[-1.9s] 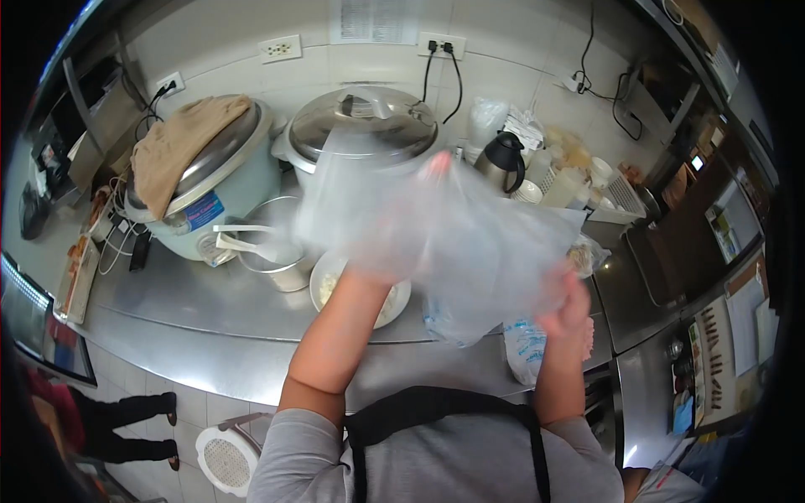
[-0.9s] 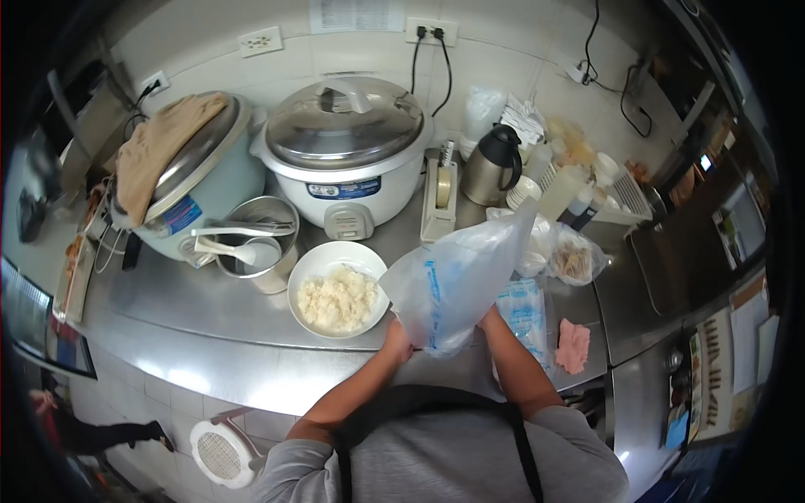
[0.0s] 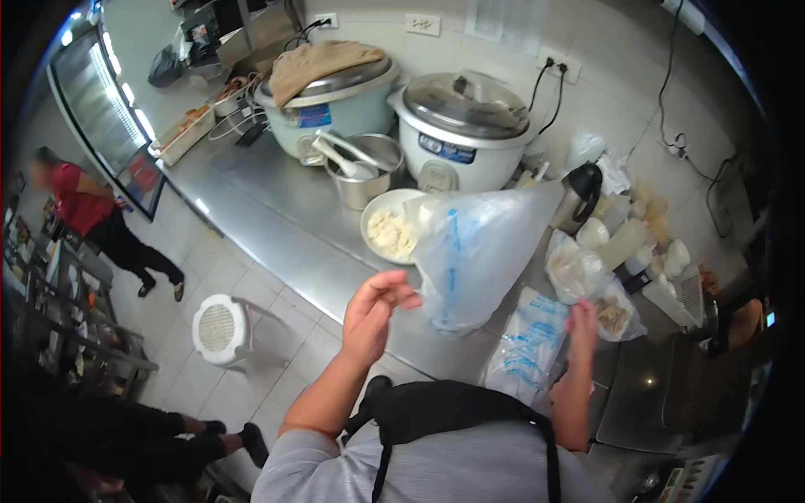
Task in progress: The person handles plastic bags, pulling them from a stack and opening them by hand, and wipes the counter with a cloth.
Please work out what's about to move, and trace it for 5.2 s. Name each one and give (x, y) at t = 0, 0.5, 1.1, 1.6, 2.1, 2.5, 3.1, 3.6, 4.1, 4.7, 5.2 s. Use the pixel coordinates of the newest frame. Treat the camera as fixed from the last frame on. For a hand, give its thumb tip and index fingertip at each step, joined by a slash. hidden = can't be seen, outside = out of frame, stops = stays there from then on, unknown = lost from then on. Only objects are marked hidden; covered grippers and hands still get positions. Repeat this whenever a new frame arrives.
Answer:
clear plastic bag with blue print: hidden hidden hidden (543, 342) (541, 342) (494, 287) (442, 277) (406, 269) (409, 243) (423, 275) (392, 290)
pink cloth: (557, 392) (557, 392) (578, 387) stops
right hand: (577, 307)/(576, 300) (587, 345)/(588, 339) (583, 391)/(587, 381) (527, 398)/(536, 389) (554, 367)/(552, 359) (504, 384)/(580, 308) (539, 321)/(533, 322) (488, 291)/(484, 295) (511, 301)/(513, 275) (489, 267)/(496, 269) (479, 280)/(473, 288)

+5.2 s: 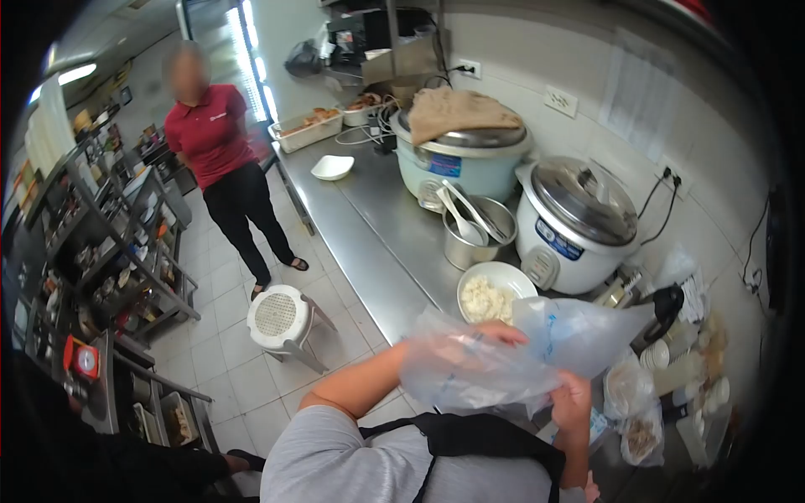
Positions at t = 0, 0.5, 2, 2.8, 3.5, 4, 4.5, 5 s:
clear plastic bag with blue print: (576, 333) (576, 333) (553, 364) (558, 357) (537, 350) (518, 365) (529, 352) (546, 361)
clear plastic bag with blue print: (478, 367) (471, 388) (551, 349) (555, 347) (537, 339) (518, 361) (529, 347) (546, 357)
left hand: (496, 366)/(517, 348) (503, 369)/(503, 372) (520, 361)/(525, 362) (503, 370)/(507, 369) (498, 362)/(502, 366) (479, 332)/(484, 342) (484, 355)/(483, 333) (506, 406)/(520, 370)
right hand: (553, 382)/(544, 387) (573, 386)/(554, 390) (567, 374)/(554, 369) (550, 386)/(550, 382) (579, 317)/(594, 300) (574, 355)/(580, 346) (581, 358)/(602, 306) (547, 384)/(546, 379)

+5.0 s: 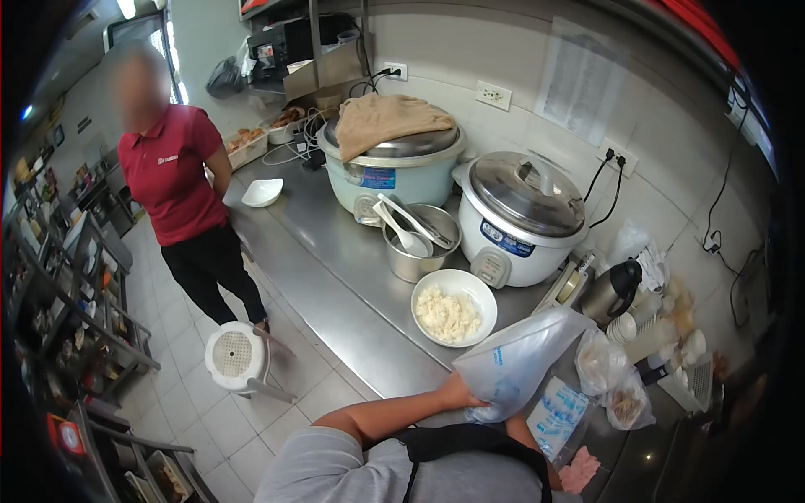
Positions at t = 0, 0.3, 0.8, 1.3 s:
clear plastic bag with blue print: (516, 362) (523, 347) (508, 343) (508, 343)
clear plastic bag with blue print: (516, 358) (523, 344) (510, 339) (510, 339)
pink cloth: (580, 470) (580, 470) (598, 476) (606, 480)
left hand: (485, 411)/(491, 373) (479, 395)/(478, 364) (470, 435)/(482, 419) (517, 467)/(531, 455)
right hand: (521, 379)/(517, 373) (529, 370)/(533, 361) (573, 459)/(588, 450) (567, 477)/(573, 473)

